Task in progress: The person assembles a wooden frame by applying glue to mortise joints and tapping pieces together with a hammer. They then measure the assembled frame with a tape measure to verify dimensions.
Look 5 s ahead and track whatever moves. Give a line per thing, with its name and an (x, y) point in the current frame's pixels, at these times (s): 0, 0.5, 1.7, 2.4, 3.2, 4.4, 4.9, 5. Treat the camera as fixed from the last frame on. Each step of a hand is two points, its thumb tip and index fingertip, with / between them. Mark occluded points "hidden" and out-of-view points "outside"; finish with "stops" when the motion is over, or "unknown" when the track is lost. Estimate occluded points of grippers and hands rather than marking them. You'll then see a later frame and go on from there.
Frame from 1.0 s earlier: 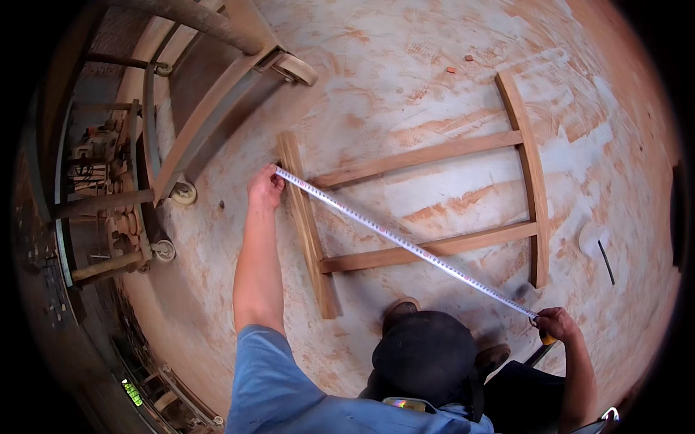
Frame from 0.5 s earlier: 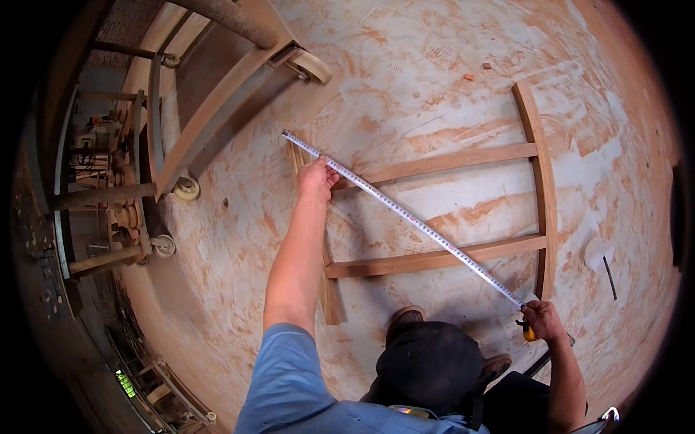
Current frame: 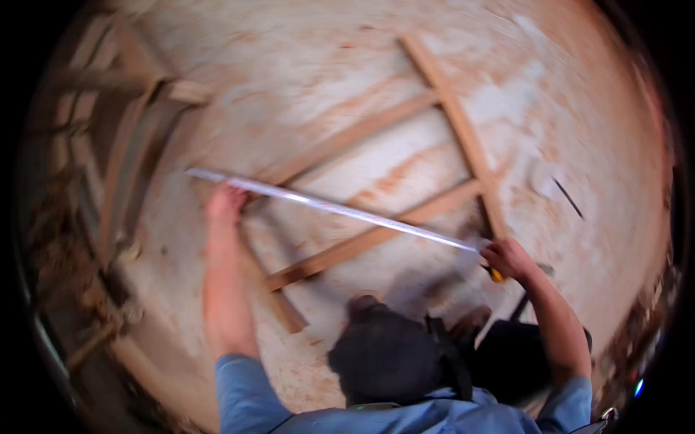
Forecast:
yellow tape measure: (495, 272) (513, 266) (499, 260) (495, 259) (475, 280) (299, 355) (281, 336) (282, 340)
left hand: (227, 180)/(232, 181) (229, 177)/(231, 182) (219, 174)/(225, 181) (216, 174)/(222, 181) (304, 178)/(307, 193) (311, 352)/(314, 353) (296, 333)/(299, 340) (297, 334)/(301, 340)
right hand: (483, 253)/(489, 259) (503, 244)/(502, 251) (498, 241)/(499, 248) (499, 241)/(499, 247) (453, 260)/(451, 261) (363, 187)/(359, 195) (368, 170)/(364, 178) (363, 170)/(358, 177)

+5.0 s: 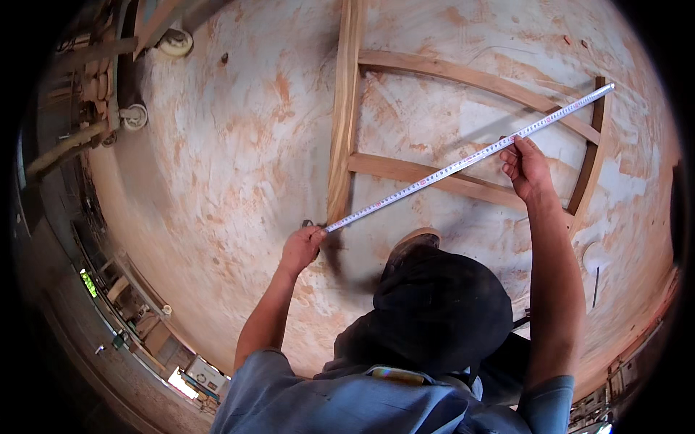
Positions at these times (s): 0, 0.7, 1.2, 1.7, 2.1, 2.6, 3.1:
yellow tape measure: (315, 233) (317, 242) (316, 241) (381, 254) (453, 209) (522, 314) (512, 342)
wooden frame: (467, 130) (467, 130) (467, 130) (467, 130) (467, 130) (482, 135) (500, 112)
left hand: (323, 232)/(321, 241) (327, 233)/(328, 238) (326, 233)/(326, 238) (398, 229)/(399, 237) (457, 179)/(456, 179) (450, 191)/(456, 173) (462, 187)/(463, 167)
right hand: (516, 137)/(510, 139) (518, 138)/(513, 142) (518, 138)/(511, 141) (442, 188)/(432, 191) (461, 199)/(453, 190) (530, 292)/(519, 297) (525, 332)/(519, 331)

